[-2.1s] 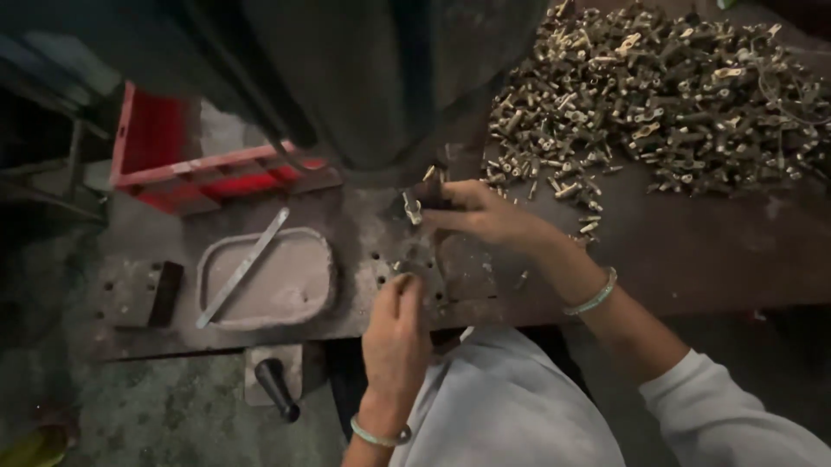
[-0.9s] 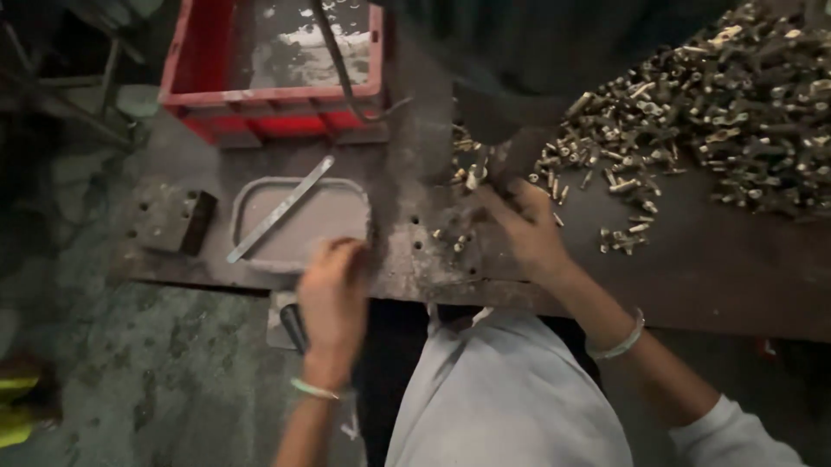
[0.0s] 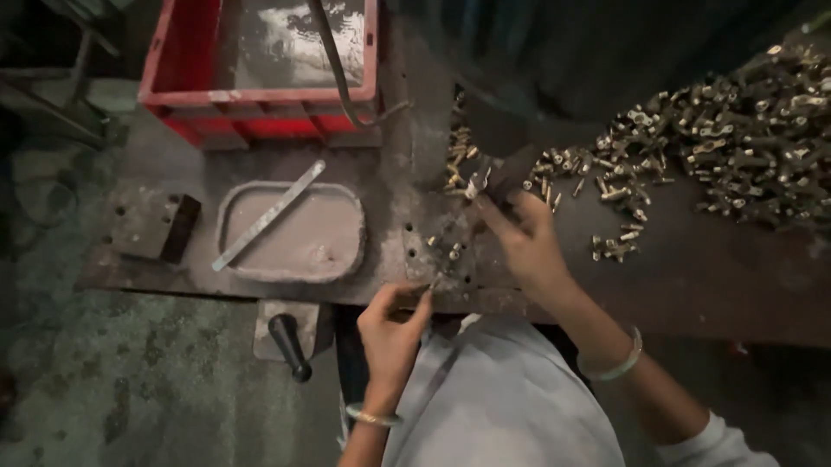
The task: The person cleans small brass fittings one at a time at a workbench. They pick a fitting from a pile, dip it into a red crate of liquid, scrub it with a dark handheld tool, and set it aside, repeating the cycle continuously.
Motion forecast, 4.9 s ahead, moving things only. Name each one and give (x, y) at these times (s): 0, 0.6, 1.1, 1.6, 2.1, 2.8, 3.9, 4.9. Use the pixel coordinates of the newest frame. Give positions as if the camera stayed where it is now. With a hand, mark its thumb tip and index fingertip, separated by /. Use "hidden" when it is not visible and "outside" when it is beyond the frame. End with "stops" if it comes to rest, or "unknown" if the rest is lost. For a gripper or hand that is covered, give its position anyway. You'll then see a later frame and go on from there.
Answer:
dark handheld block tool: (499, 192) (495, 198) (501, 196) (500, 199) (498, 247) (465, 245) (509, 180) (508, 175)
branched brass fitting: (476, 184) (474, 188) (478, 186) (478, 190) (476, 244) hidden hidden hidden
branched brass fitting: (454, 252) (454, 252) (454, 252) (454, 252) hidden hidden (489, 172) (487, 178)
small brass pin: (427, 288) (432, 247) (440, 236) (429, 267) hidden hidden hidden hidden
left hand: (426, 296)/(421, 289) (434, 254)/(421, 242) (441, 258)/(434, 237) (431, 278)/(418, 254) (455, 241)/(466, 215) (398, 244)/(390, 216) (626, 244)/(624, 229) (458, 270)/(454, 239)
right hand: (483, 203)/(477, 198) (478, 208)/(471, 206) (482, 205)/(475, 204) (481, 208)/(474, 201) (483, 254)/(472, 248) (480, 274)/(471, 263) (488, 198)/(481, 177) (497, 196)/(484, 187)

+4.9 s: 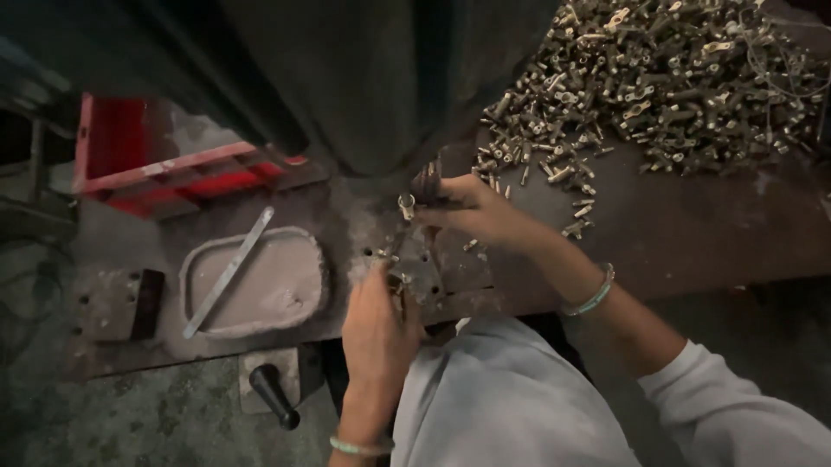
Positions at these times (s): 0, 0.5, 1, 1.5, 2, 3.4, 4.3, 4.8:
dark handheld block tool: (428, 197) (429, 208) (435, 220) (438, 223) (438, 224) (440, 226) (432, 262) (442, 222)
branched brass fitting: (401, 282) (384, 287) (384, 287) (384, 287) (384, 287) (384, 287) (384, 287) (404, 209)
small brass pin: hidden hidden hidden (335, 305) (400, 296) hidden hidden hidden
left hand: (406, 295)/(395, 267) (471, 303)/(474, 293) (295, 311)/(293, 294) (328, 318)/(326, 309) (400, 310)/(392, 297) (380, 261)/(361, 235) (374, 293)/(367, 268) (400, 234)/(387, 210)
right hand: (422, 219)/(410, 212) (418, 227)/(411, 218) (416, 229)/(411, 231) (420, 233)/(413, 223) (419, 231)/(412, 221) (429, 237)/(421, 228) (441, 284)/(438, 269) (430, 228)/(422, 225)

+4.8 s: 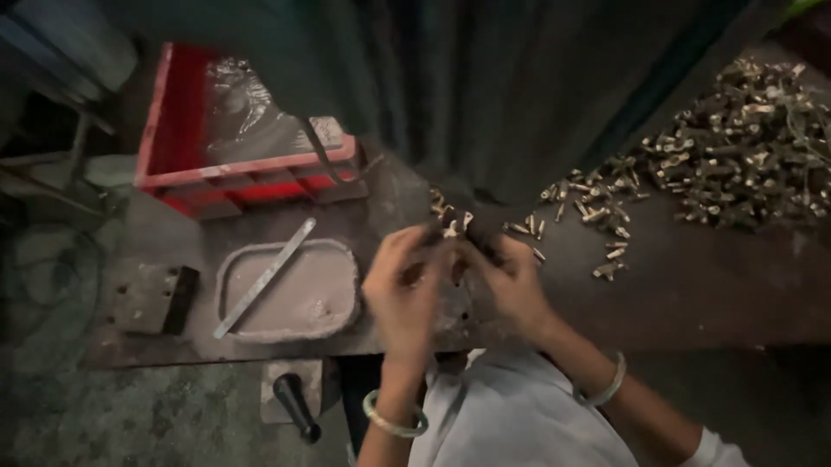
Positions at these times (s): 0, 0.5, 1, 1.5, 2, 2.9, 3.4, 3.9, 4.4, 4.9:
dark handheld block tool: (478, 241) (470, 225) (474, 220) (468, 217) (468, 209) (474, 235) stops
branched brass fitting: (456, 227) (465, 221) (479, 218) (467, 229) (464, 226) (443, 239) (438, 242) (436, 245) (448, 237) (449, 236)
branched brass fitting: hidden hidden (510, 322) (478, 317) (436, 311) stops
small brass pin: hidden hidden hidden hidden hidden hidden (404, 335) (426, 324) (418, 315) (411, 307)
left hand: (442, 250)/(432, 225) (487, 227)/(506, 194) (492, 316)/(492, 297) (456, 325)/(465, 291) (501, 284)/(513, 253) (325, 324)/(325, 311) (397, 345)/(392, 336) (429, 342)/(419, 333) (427, 288)/(415, 269) (419, 312)/(411, 294)
right hand: (466, 246)/(456, 243) (454, 246)/(449, 236) (464, 238)/(453, 231) (464, 239)/(447, 224) (463, 234)/(449, 225) (458, 246)/(449, 238) stops

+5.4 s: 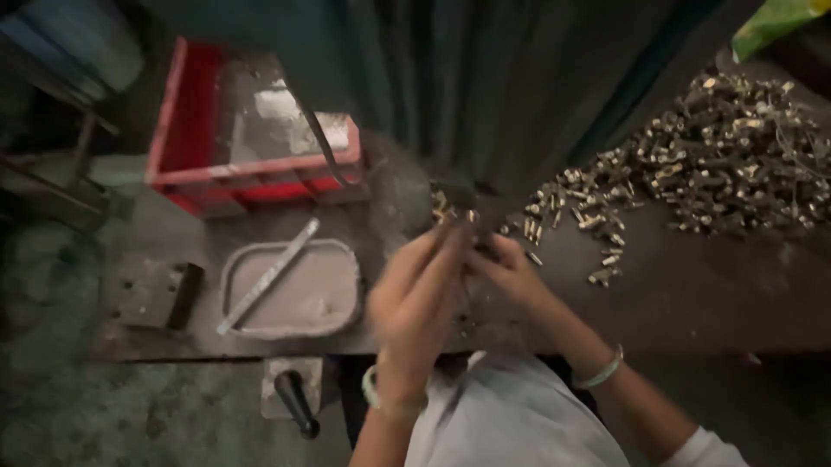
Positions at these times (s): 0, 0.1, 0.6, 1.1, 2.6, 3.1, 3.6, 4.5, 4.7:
dark handheld block tool: (482, 243) (482, 264) (472, 272) (494, 347) (486, 219) (485, 212) (485, 220) (488, 232) (486, 236)
branched brass fitting: (442, 302) (442, 302) (442, 302) (442, 302) (467, 215) (467, 212) (468, 224) (468, 222) (464, 232)
branched brass fitting: hidden hidden hidden hidden hidden (508, 336) (461, 290) (454, 296) (454, 296)
left hand: (432, 273)/(421, 247) (439, 283)/(443, 257) (436, 289)/(445, 256) (399, 325)/(401, 318) (534, 208)/(536, 198) (501, 333)/(505, 325) (461, 317)/(473, 287) (340, 317)/(343, 290) (339, 311)/(343, 294)
right hand: (468, 255)/(457, 243) (470, 264)/(460, 252) (465, 276)/(456, 263) (484, 363)/(487, 349) (468, 235)/(459, 227) (474, 229)/(463, 223) (476, 235)/(465, 232) (473, 242)/(465, 236) (470, 248)/(462, 243)

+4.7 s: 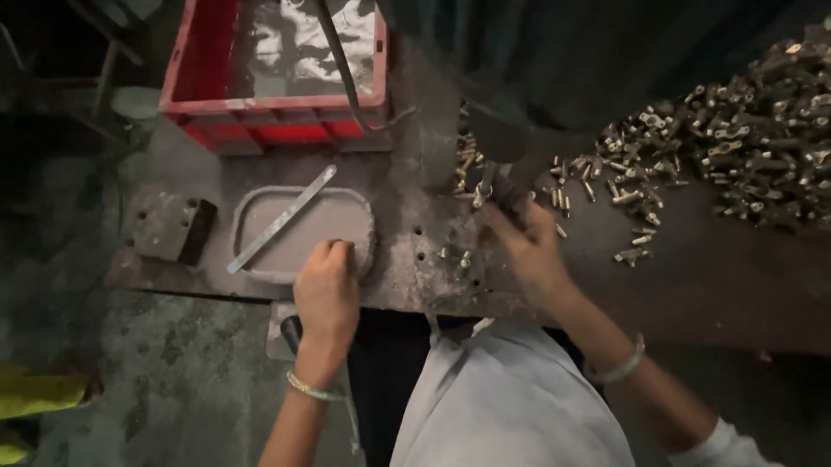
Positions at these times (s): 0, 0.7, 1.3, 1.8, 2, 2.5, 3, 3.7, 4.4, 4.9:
dark handheld block tool: (505, 198) (497, 200) (499, 202) (503, 202) (504, 203) (505, 214) (486, 285) (506, 212) (507, 192) (500, 188)
branched brass fitting: (482, 191) (473, 191) (477, 190) (483, 185) (481, 190) (469, 237) (459, 280) hidden hidden hidden
branched brass fitting: (465, 261) (465, 261) (465, 261) (465, 261) (465, 261) (465, 261) (465, 261) (487, 201) (474, 197) (480, 183)
small brass pin: hidden (430, 284) (418, 303) (434, 241) (428, 252) hidden hidden hidden hidden hidden
left hand: (346, 263)/(350, 246) (425, 298)/(423, 290) (439, 286)/(429, 278) (443, 244)/(435, 237) (432, 259)/(430, 247) (447, 247)/(455, 216) (446, 294)/(442, 277) (480, 227)/(473, 200) (536, 226)/(511, 204) (558, 244)/(544, 229)
right hand: (487, 210)/(478, 204) (481, 208)/(473, 208) (483, 208)/(474, 203) (487, 212)/(478, 209) (484, 216)/(474, 210) (486, 227)/(478, 214) (486, 308)/(476, 287) (490, 230)/(479, 215) (484, 211)/(480, 198) (485, 207)/(480, 189)

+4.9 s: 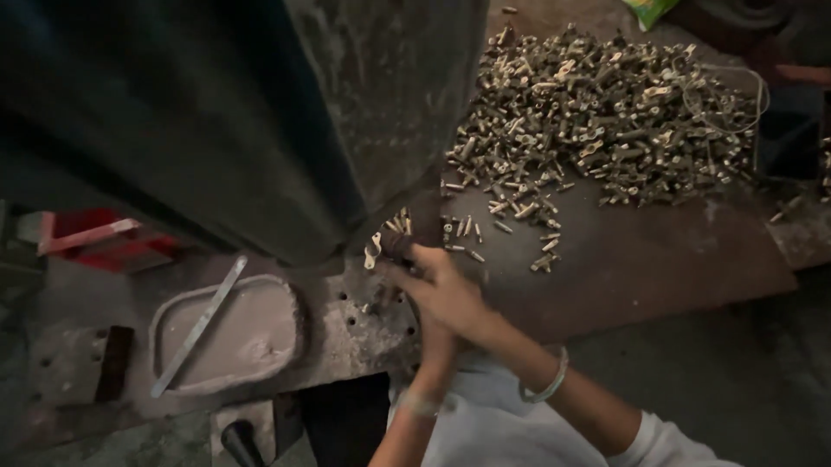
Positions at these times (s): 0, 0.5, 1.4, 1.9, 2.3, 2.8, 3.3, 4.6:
small brass pin: hidden hidden hidden hidden (295, 355) (364, 351) hidden hidden
left hand: (471, 281)/(456, 270) (405, 357)/(408, 321) (419, 358)/(420, 339) (270, 366)/(268, 346) (286, 369)/(288, 358) (364, 369)/(356, 359) (359, 342)/(347, 320) (313, 332)/(276, 306)
right hand: (385, 271)/(379, 254) (391, 267)/(383, 263) (391, 273)/(384, 268) stops

